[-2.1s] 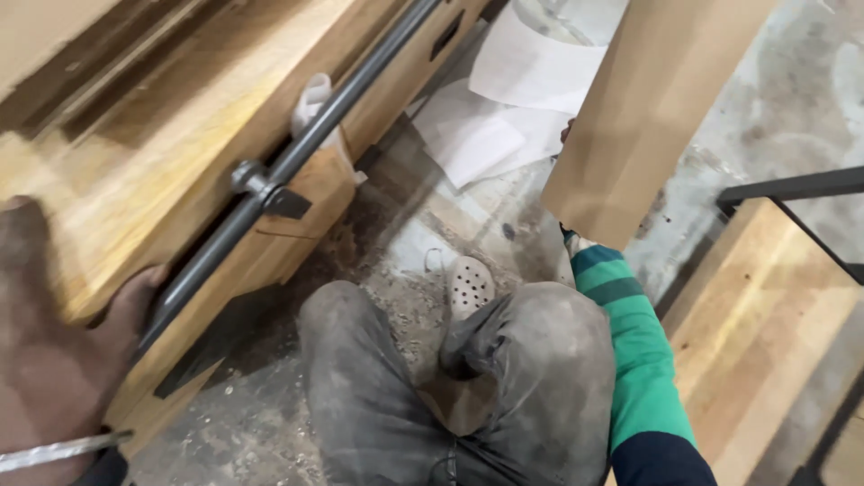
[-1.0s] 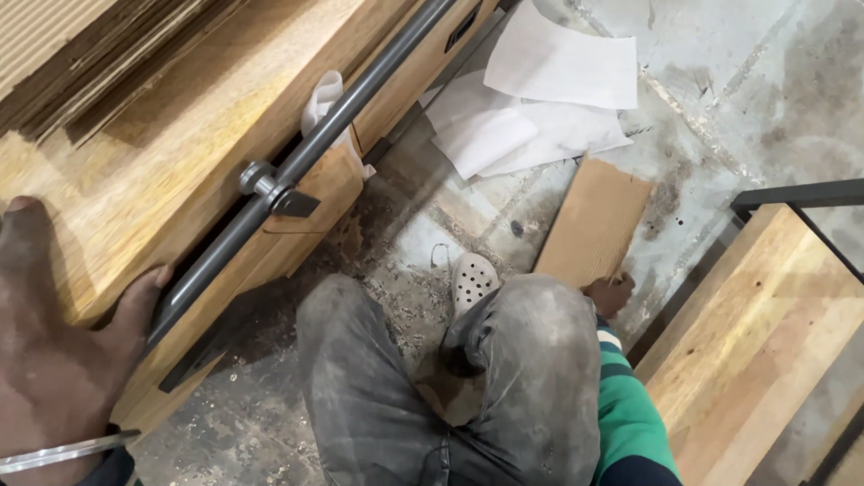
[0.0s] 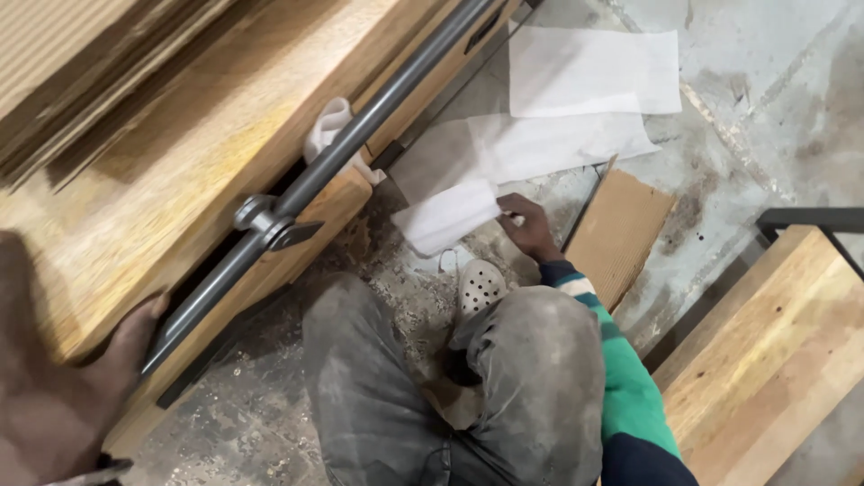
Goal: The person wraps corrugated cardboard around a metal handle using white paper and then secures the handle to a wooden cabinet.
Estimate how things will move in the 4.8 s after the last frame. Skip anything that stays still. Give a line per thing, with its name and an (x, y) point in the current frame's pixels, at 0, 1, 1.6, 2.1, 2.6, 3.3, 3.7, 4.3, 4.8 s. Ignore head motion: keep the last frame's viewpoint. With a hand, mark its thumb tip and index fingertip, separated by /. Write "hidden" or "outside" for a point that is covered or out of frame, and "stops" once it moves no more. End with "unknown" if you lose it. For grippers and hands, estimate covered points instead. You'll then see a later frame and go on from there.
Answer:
white wrapping sheet with torn edge: (445, 216) (324, 413) outside outside outside outside outside outside outside
corrugated cardboard piece: (54, 38) (54, 38) (54, 38) (54, 38) (54, 38) outside outside outside outside
left hand: (144, 312)/(13, 270) (201, 429)/(190, 408) outside outside (8, 422)/outside outside outside outside outside
right hand: (498, 216)/(496, 208) (355, 405)/(288, 349) outside (49, 353)/outside (204, 28)/outside outside outside outside outside

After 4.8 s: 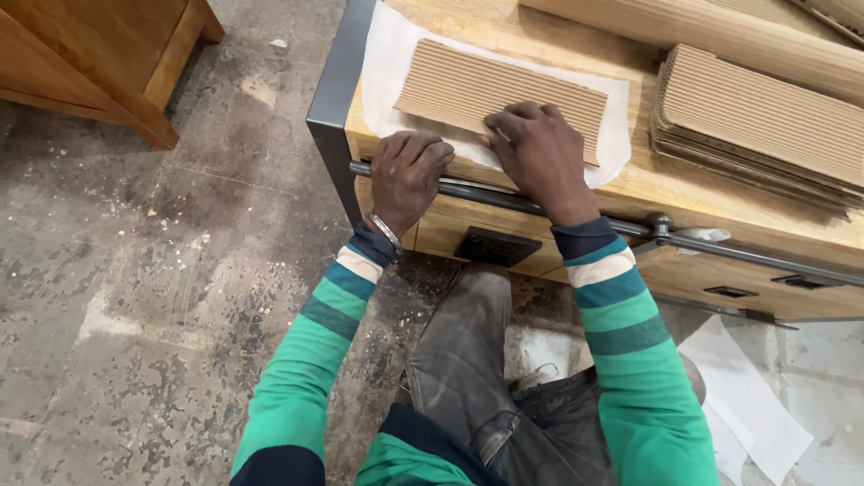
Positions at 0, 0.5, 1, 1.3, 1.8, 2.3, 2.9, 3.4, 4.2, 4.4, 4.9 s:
white wrapping sheet with torn edge: (497, 105) (480, 99) (481, 119) (481, 117) (478, 106) (465, 102) (471, 101) (483, 101) (476, 104) (474, 104) (464, 100)
corrugated cardboard piece: (501, 100) (495, 90) (499, 82) (498, 79) (490, 72) (469, 74) (471, 67) hidden hidden hidden hidden
left hand: (450, 154)/(445, 148) (442, 118)/(441, 113) (456, 103)/(445, 103) (455, 99)/(445, 97) (456, 82)/(454, 69) (490, 141)/(473, 116) (498, 143)/(479, 116) (486, 128)/(479, 114) (457, 125)/(429, 98) (434, 119)/(414, 95) (419, 80)/(405, 83)
right hand: (484, 138)/(489, 126) (483, 172)/(486, 127) (496, 134)/(510, 128) (497, 124)/(510, 118) (500, 121)/(518, 102) (512, 109)/(541, 64) (518, 95)/(522, 64) (510, 104)/(499, 100) (540, 138)/(540, 116) (527, 145)/(538, 118) (535, 107)/(542, 114)

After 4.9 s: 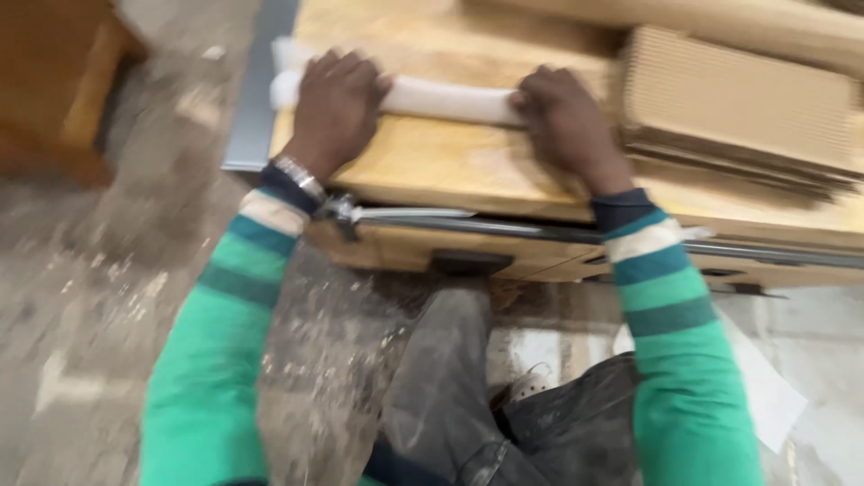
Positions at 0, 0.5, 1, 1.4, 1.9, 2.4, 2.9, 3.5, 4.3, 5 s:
white wrapping sheet with torn edge: (439, 99) (425, 104) (413, 97) (410, 100) (436, 113) (334, 175) (308, 175) (312, 181) (300, 190) (305, 191)
left hand: (388, 81)/(373, 85) (379, 88)/(353, 95) (357, 86)/(340, 91) (394, 103)/(380, 58) (429, 121)/(419, 106) (317, 180)/(313, 163) (314, 198)/(308, 190) (313, 202)/(316, 202) (296, 202)/(299, 193) (305, 220)/(305, 210)
right hand: (516, 100)/(525, 107) (502, 97)/(515, 96) (495, 100)/(498, 85) (488, 112)/(495, 104) (480, 122)/(480, 102) (392, 170)/(378, 157) (441, 206)/(433, 187) (434, 199)/(434, 195) (438, 210)/(425, 196) (435, 210)/(426, 196)

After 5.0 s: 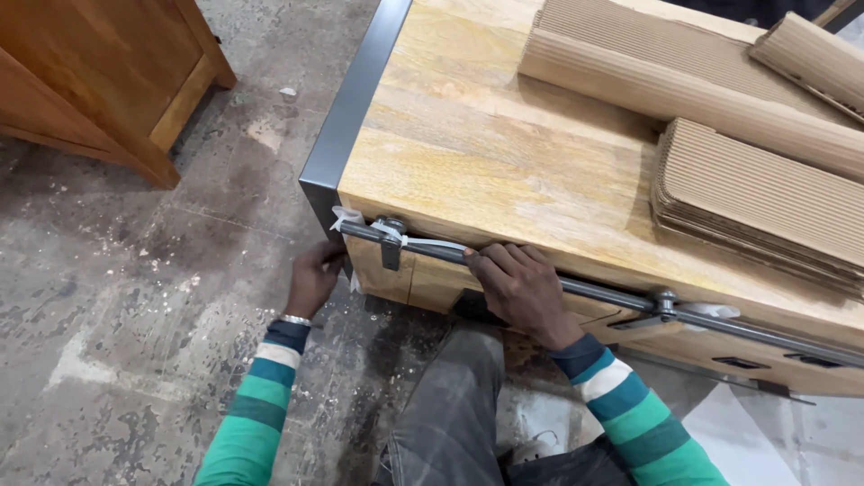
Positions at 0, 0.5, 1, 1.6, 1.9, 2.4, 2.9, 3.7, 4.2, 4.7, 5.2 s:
white wrapping sheet with torn edge: (347, 232) (328, 226) (315, 227) (309, 222) (316, 224) (314, 223) (315, 224) hidden hidden hidden hidden
left hand: (343, 259)/(344, 250) (348, 280)/(347, 270) (340, 282)/(341, 277) (339, 278)/(338, 278) (325, 259)/(325, 251) (322, 250)/(323, 247) (324, 248)/(325, 245) (472, 252)/(459, 223) unknown
right hand: (475, 269)/(469, 256) (481, 275)/(465, 255) (475, 275)/(463, 254) (472, 271)/(459, 251) (472, 273)/(457, 250) (472, 274)/(455, 251) (470, 275)/(453, 251) (478, 280)/(470, 246) outside outside (815, 383)/(861, 375)

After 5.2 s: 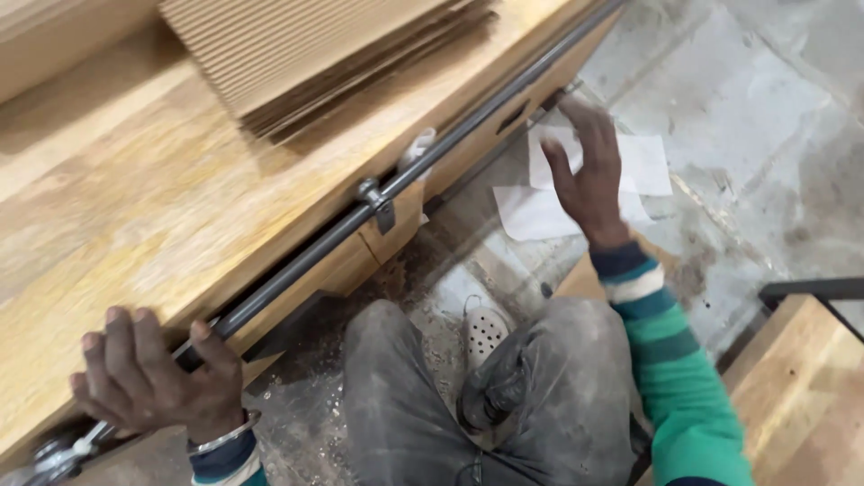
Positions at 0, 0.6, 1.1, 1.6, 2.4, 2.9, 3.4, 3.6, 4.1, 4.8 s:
long white wrapping sheet: (543, 213) (543, 213) (543, 213) (537, 214) outside hidden outside outside outside outside
corrugated cardboard piece: (297, 34) (297, 34) (297, 34) (297, 34) (297, 34) (297, 34) (297, 34) (297, 34) (297, 34) outside
left hand: (190, 318)/(145, 308) (175, 332)/(131, 324) (147, 349)/(111, 337) (162, 319)/(124, 307) (264, 337)/(271, 323) outside (154, 358)/(90, 334) (140, 355)/(99, 330) (142, 356)/(106, 330) (152, 344)/(118, 318)
right hand: (542, 143)/(560, 110) (533, 171)/(547, 148) (504, 258)/(501, 238) (506, 255)/(507, 236) (432, 305)/(398, 259) (231, 306)/(166, 327) (238, 298)/(178, 283) (260, 189)/(211, 131) (394, 90)/(362, 26) (436, 37)/(421, 26)

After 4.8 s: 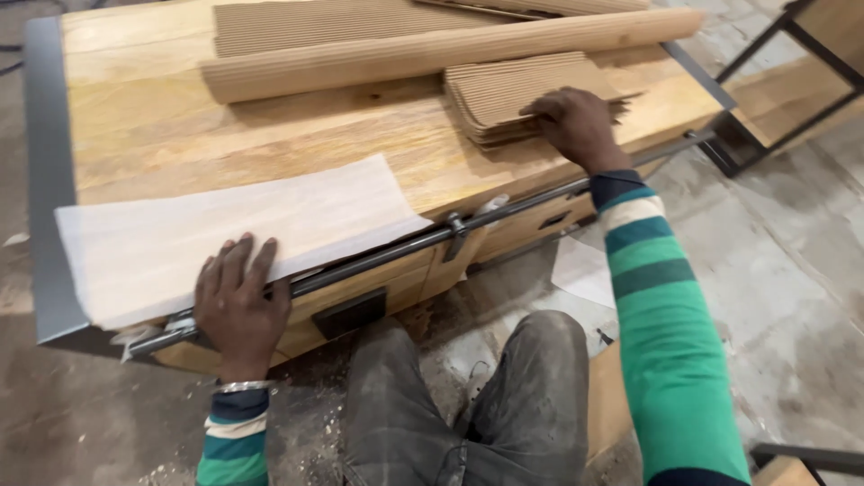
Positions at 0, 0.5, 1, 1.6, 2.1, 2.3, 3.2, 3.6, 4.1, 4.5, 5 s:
long white wrapping sheet: (243, 236) (242, 229) (233, 217) (279, 231) (293, 205) (300, 204) (299, 204) (301, 203) (297, 198) (309, 211) (305, 214)
corrugated cardboard piece: (533, 88) (551, 65) (324, 188) (242, 198) (267, 210) (274, 207) (272, 213) (274, 207) (274, 197) (272, 186) (267, 182)
left hand: (281, 272)/(274, 241) (277, 264)/(274, 234) (283, 266)/(279, 238) (279, 264)/(275, 253) (283, 267)/(284, 255) (277, 266)/(284, 256) (276, 264)/(281, 266) (269, 258)/(274, 253) (265, 252)/(272, 241) (270, 213)/(263, 212) (266, 214)/(260, 207)
right hand: (536, 120)/(528, 111) (539, 84)/(535, 78) (366, 214)/(345, 197) (314, 229)/(299, 219) (309, 240)/(292, 229) (310, 243)/(292, 230) (311, 247)/(289, 238) (335, 253)/(317, 224) (341, 225)/(339, 216) (338, 211)/(341, 196) (329, 207)/(347, 196)

